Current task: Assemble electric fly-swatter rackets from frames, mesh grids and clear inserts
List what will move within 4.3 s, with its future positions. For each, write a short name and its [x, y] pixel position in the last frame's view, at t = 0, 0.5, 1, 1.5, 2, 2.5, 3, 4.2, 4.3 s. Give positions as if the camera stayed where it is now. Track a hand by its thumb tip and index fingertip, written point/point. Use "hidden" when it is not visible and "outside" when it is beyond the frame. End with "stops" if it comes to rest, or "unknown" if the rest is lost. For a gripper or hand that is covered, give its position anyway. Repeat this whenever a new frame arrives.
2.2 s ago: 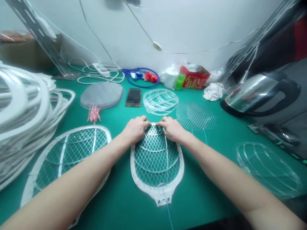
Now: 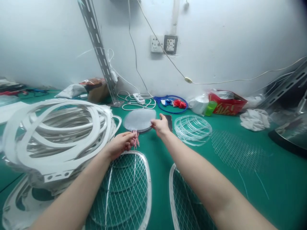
white racket frame half with wire grid: [188, 201] [188, 201] [188, 201] [188, 201] [188, 201] [188, 201] [200, 188] [199, 190] [199, 192]
fine metal mesh with red wire: [140, 119] [187, 170] [198, 198] [198, 199] [198, 187] [203, 187] [203, 188] stops
left hand: [136, 134]/[135, 137] [172, 161]/[166, 152] [189, 185]/[174, 167] [185, 180]/[172, 167] [188, 174]/[192, 174] outside/[206, 186] outside outside outside
right hand: [151, 120]/[160, 113] [231, 187]/[224, 170] [239, 205]/[237, 203] [235, 204]/[235, 197] [231, 195]/[233, 186] [231, 198]/[239, 196] outside outside/[232, 215] outside/[227, 217]

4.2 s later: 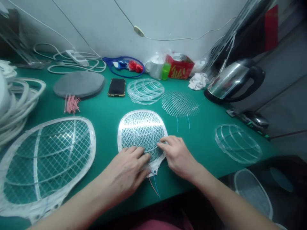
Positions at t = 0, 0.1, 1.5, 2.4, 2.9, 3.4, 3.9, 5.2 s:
white racket frame half with wire grid: [47, 165] [47, 165] hidden [138, 139] [144, 137] [144, 141] stops
left hand: [150, 168]/[151, 162] [143, 169]/[147, 160] unknown
right hand: [168, 149]/[158, 145] [166, 149]/[156, 147] [101, 159]/[97, 139] [164, 126]/[164, 124] [165, 131]/[166, 129] [165, 134]/[166, 131] [165, 135]/[165, 132] [165, 130]/[165, 130]

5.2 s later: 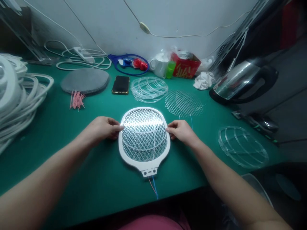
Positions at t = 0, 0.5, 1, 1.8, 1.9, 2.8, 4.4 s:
right hand: [167, 129]/[166, 129] [165, 131]/[164, 129] [164, 137]/[163, 131] [163, 137]/[163, 132] [164, 137]/[163, 133] [162, 129]/[163, 127] [165, 131]/[167, 129]

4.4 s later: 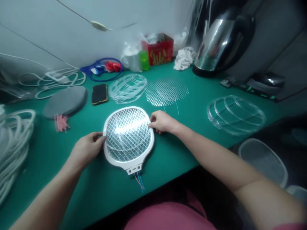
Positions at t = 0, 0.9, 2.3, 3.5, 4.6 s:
white racket frame half with wire grid: [129, 137] [131, 142] [134, 144] [130, 141] [120, 143]
white racket frame half with wire grid: [129, 136] [128, 142] [131, 143] [126, 140] [115, 144]
fine metal mesh with red wire: [129, 135] [131, 140] [134, 142] [130, 135] [119, 142]
right hand: [149, 127]/[151, 124] [145, 127]/[145, 122] [136, 112]/[137, 113] [126, 148]/[119, 138] [132, 128]/[135, 128]

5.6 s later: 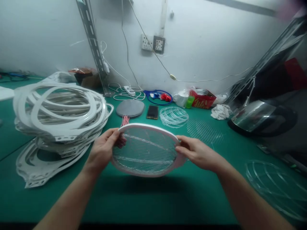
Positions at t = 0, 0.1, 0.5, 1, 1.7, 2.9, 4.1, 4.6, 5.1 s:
white racket frame half with wire grid: [146, 151] [144, 162] [146, 170] [160, 139] [170, 143] [195, 152] [187, 157] [197, 162] [175, 134]
white racket frame half with wire grid: [146, 150] [144, 161] [145, 169] [160, 138] [169, 142] [195, 150] [187, 155] [197, 160] [175, 134]
fine metal mesh with red wire: [146, 150] [144, 161] [145, 169] [160, 137] [171, 143] hidden hidden hidden [174, 133]
left hand: [123, 133]/[126, 134] [124, 133]/[127, 136] [134, 138]/[130, 147] [145, 147]/[146, 151] [162, 169]/[159, 176] [182, 160]/[185, 153] [167, 166]/[173, 150] unknown
right hand: [173, 145]/[167, 140] [174, 149]/[169, 150] [170, 157]/[174, 163] [174, 155]/[174, 153] [186, 151]/[186, 149] [208, 155]/[204, 146] [211, 165]/[203, 149] [209, 168]/[198, 161] [220, 157]/[192, 135]

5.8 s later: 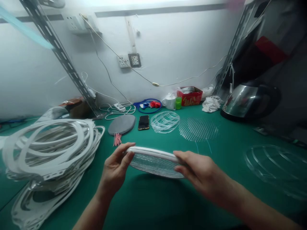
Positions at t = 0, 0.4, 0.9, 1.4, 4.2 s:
white racket frame half with wire grid: [154, 162] [156, 165] [154, 166] [194, 131] hidden
white racket frame half with wire grid: [154, 160] [156, 164] [154, 164] [194, 130] hidden
fine metal mesh with red wire: [154, 165] [157, 169] [154, 168] [194, 129] hidden
empty white plastic racket frame: [50, 146] [50, 146] [50, 146] [50, 146] outside
left hand: [132, 155]/[134, 147] [151, 164]/[150, 156] [133, 163]/[135, 157] [152, 140]/[157, 139] [4, 154]/outside
right hand: [180, 167]/[172, 153] [168, 167]/[165, 159] [188, 166]/[174, 154] [217, 143]/[215, 144] [67, 183]/[69, 170]

